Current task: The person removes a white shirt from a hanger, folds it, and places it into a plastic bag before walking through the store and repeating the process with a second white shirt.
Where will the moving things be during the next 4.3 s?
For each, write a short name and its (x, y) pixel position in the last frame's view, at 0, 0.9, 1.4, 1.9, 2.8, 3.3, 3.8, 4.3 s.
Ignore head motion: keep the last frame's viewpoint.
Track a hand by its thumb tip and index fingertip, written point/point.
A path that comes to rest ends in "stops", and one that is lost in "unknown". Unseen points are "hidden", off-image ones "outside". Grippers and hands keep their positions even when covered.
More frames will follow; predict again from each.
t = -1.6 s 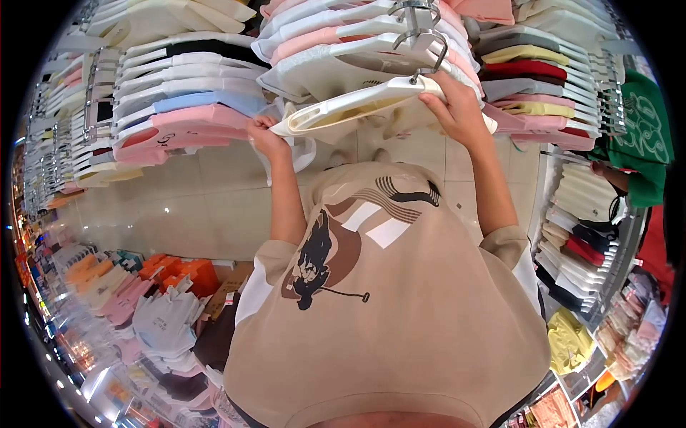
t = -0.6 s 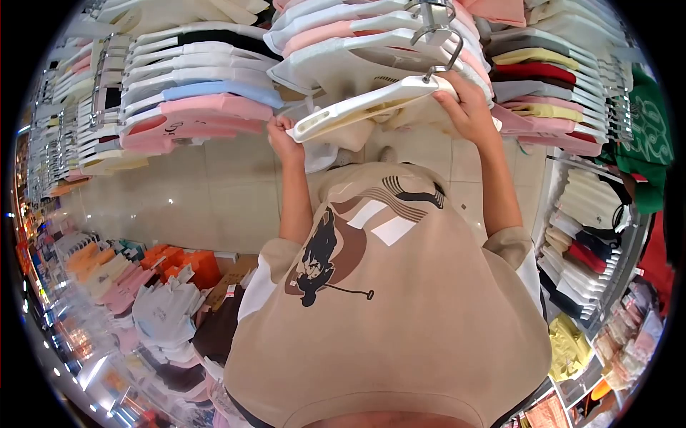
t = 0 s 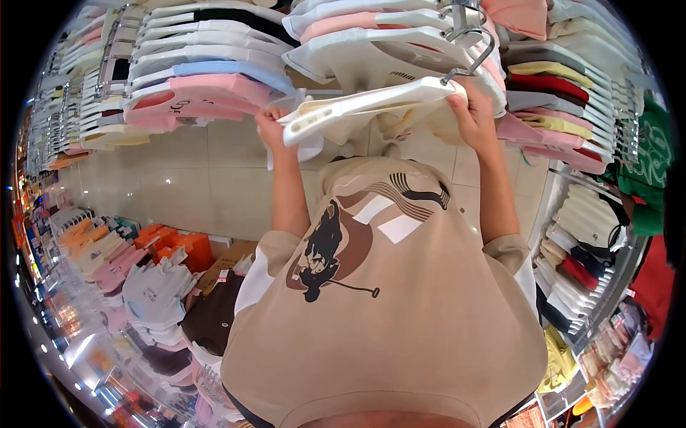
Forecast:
cream white shirt: (364, 116) (395, 131) (397, 136) (411, 143) (410, 184) (321, 190) (287, 204) (237, 230)
translucent plastic bag: (305, 150) (347, 126) (355, 109) (377, 119) (345, 151) (274, 211) (249, 246) (228, 243)
white plastic hanger: (431, 89) (431, 58) (427, 55) (450, 69) (450, 69) hidden hidden hidden
left hand: (260, 109)/(271, 119) (328, 112)/(328, 136) (323, 115)/(323, 139) (345, 123)/(347, 144) (302, 164)/(295, 194) (292, 187)/(305, 207) (252, 217)/(276, 226) (176, 241)/(185, 215)
right hand: (445, 96)/(444, 86) (459, 121)/(461, 116) (448, 140)/(451, 126) (445, 155)/(435, 140) (464, 185)/(457, 180) (331, 187)/(323, 181) (289, 198)/(287, 195) (236, 218)/(228, 217)

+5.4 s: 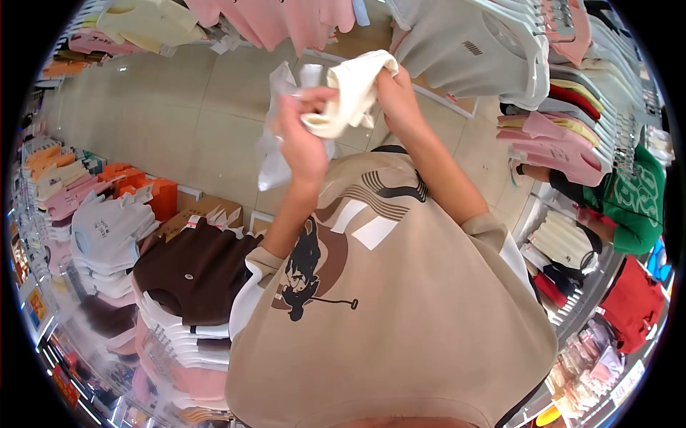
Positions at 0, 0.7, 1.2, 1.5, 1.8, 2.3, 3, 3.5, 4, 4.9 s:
cream white shirt: (352, 94) (387, 121) (208, 225) (260, 183) (226, 193) (188, 202) (283, 159) (277, 162) (280, 166) (319, 172)
translucent plastic bag: (279, 134) (310, 128) (319, 95) (316, 92) (328, 109) (319, 101) (305, 89) (298, 92) (315, 106) (244, 135)
left hand: (281, 97)/(327, 96) (264, 101)/(285, 81) (280, 103)/(296, 80) (267, 103)/(272, 81) (283, 98)/(298, 79) (275, 104)/(291, 85) (252, 107)/(273, 84) (263, 107)/(288, 88) (293, 108)/(307, 93) (262, 105)/(295, 90)
right hand: (372, 64)/(360, 61) (360, 75)/(330, 79) (142, 193)/(135, 219) (209, 154)/(199, 179) (217, 146)/(204, 168) (121, 152)/(108, 180) (351, 117)/(319, 110) (307, 147)/(312, 117) (310, 173)/(305, 141) (351, 186)/(326, 134)

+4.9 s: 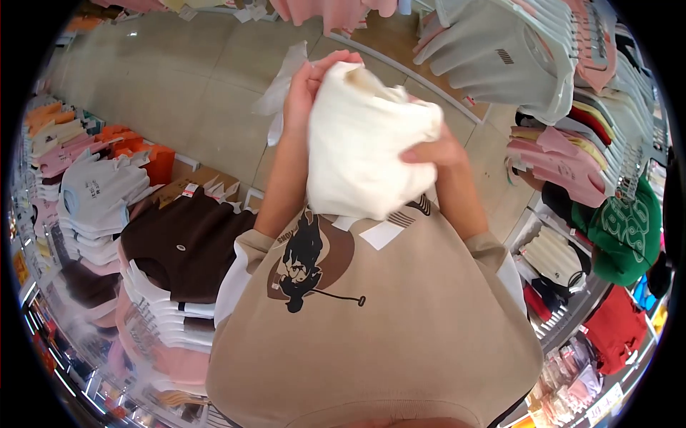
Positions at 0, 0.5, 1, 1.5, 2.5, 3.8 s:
cream white shirt: (364, 141) (345, 133) (435, 122) (347, 135) (349, 102) (357, 103)
translucent plastic bag: (281, 91) (307, 98) (337, 108) (304, 48) (332, 105) (347, 118)
left hand: (309, 62)/(346, 55) (310, 73)/(345, 60) (304, 55)/(307, 81) (271, 51)/(283, 82) (365, 100)/(388, 134) (405, 137)/(408, 174)
right hand: (405, 159)/(382, 102) (368, 145)/(355, 111) (480, 122)/(447, 92) (356, 114)/(343, 97) (364, 114)/(360, 109) (378, 95)/(367, 82)

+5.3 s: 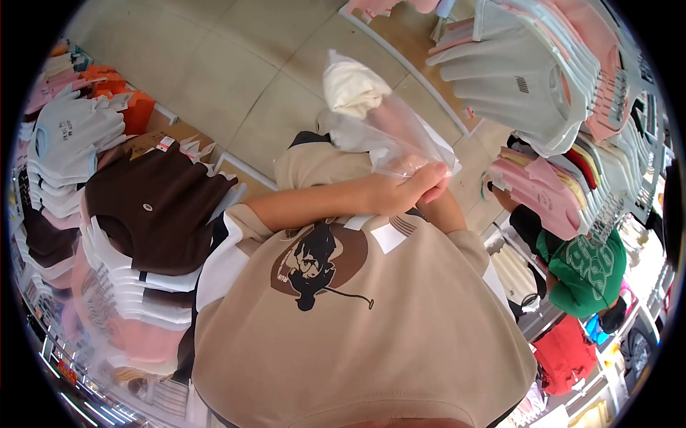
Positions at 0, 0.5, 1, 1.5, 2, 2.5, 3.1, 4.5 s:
cream white shirt: (354, 86) (339, 91) (375, 97) (418, 88) (385, 73) (340, 54) outside hidden
translucent plastic bag: (384, 120) (361, 120) (373, 127) (400, 115) (356, 71) (299, 32) outside hidden
left hand: (443, 168)/(423, 196) (426, 151)/(412, 186) (435, 157)/(417, 191) (445, 160)/(422, 189) (413, 118)/(387, 152) (362, 34)/(356, 75) outside/(228, 18) unknown
right hand: (359, 105)/(365, 90) (347, 124)/(347, 106) (350, 126)/(353, 107) (358, 101)/(366, 83) (319, 96)/(323, 76) (296, 74)/(304, 55) (278, 49)/(279, 50) unknown

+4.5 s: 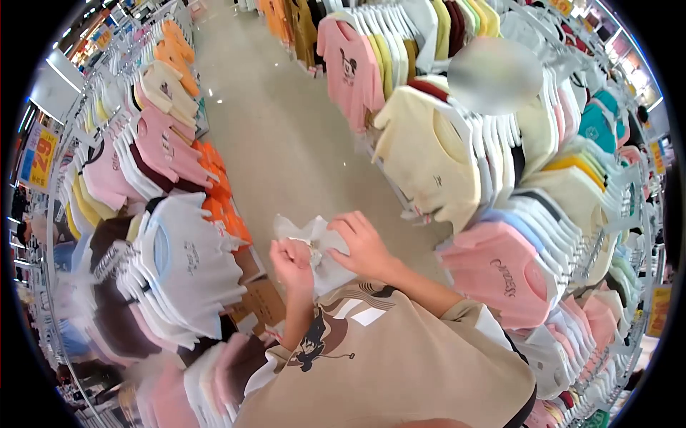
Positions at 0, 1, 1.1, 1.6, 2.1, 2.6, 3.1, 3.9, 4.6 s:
cream white shirt: (309, 248) hidden hidden (224, 55) (218, 41) (207, 29) (205, 31) (203, 17) (193, 6)
translucent plastic bag: (316, 246) (234, 129) (228, 114) (224, 60) (215, 44) (207, 35) (205, 31) (204, 16) (193, 8)
left hand: (273, 242)/(289, 259) (205, 123)/(214, 129) (204, 113)/(211, 119) (206, 80)/(211, 84) (210, 41)/(212, 45) (201, 32)/(202, 35) (191, 32)/(193, 33) (192, 17)/(194, 17) (196, 2)/(197, 3)
right hand: (332, 251)/(332, 231) (220, 114)/(221, 112) (220, 100)/(219, 99) (219, 60)/(219, 59) (225, 32)/(225, 32) (218, 28)/(218, 25) (221, 22)/(222, 21) (224, 14)/(224, 14) (200, 7)/(199, 8)

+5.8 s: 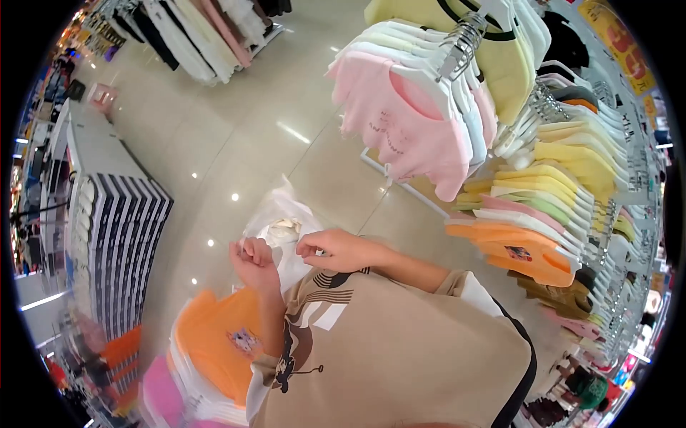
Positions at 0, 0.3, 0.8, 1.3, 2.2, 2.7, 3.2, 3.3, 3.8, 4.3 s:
cream white shirt: (283, 230) (263, 172) (224, 73) (256, 11) outside outside outside outside outside outside
translucent plastic bag: (283, 230) (268, 173) (227, 73) (257, 14) outside outside outside outside outside outside
left hand: (233, 242)/(250, 256) (231, 176)/(242, 190) (204, 74)/(208, 84) outside/(239, 5) outside outside outside outside outside outside
right hand: (310, 262)/(304, 253) (287, 213)/(287, 208) (235, 88)/(234, 87) (265, 22)/(268, 21) outside outside outside outside outside outside

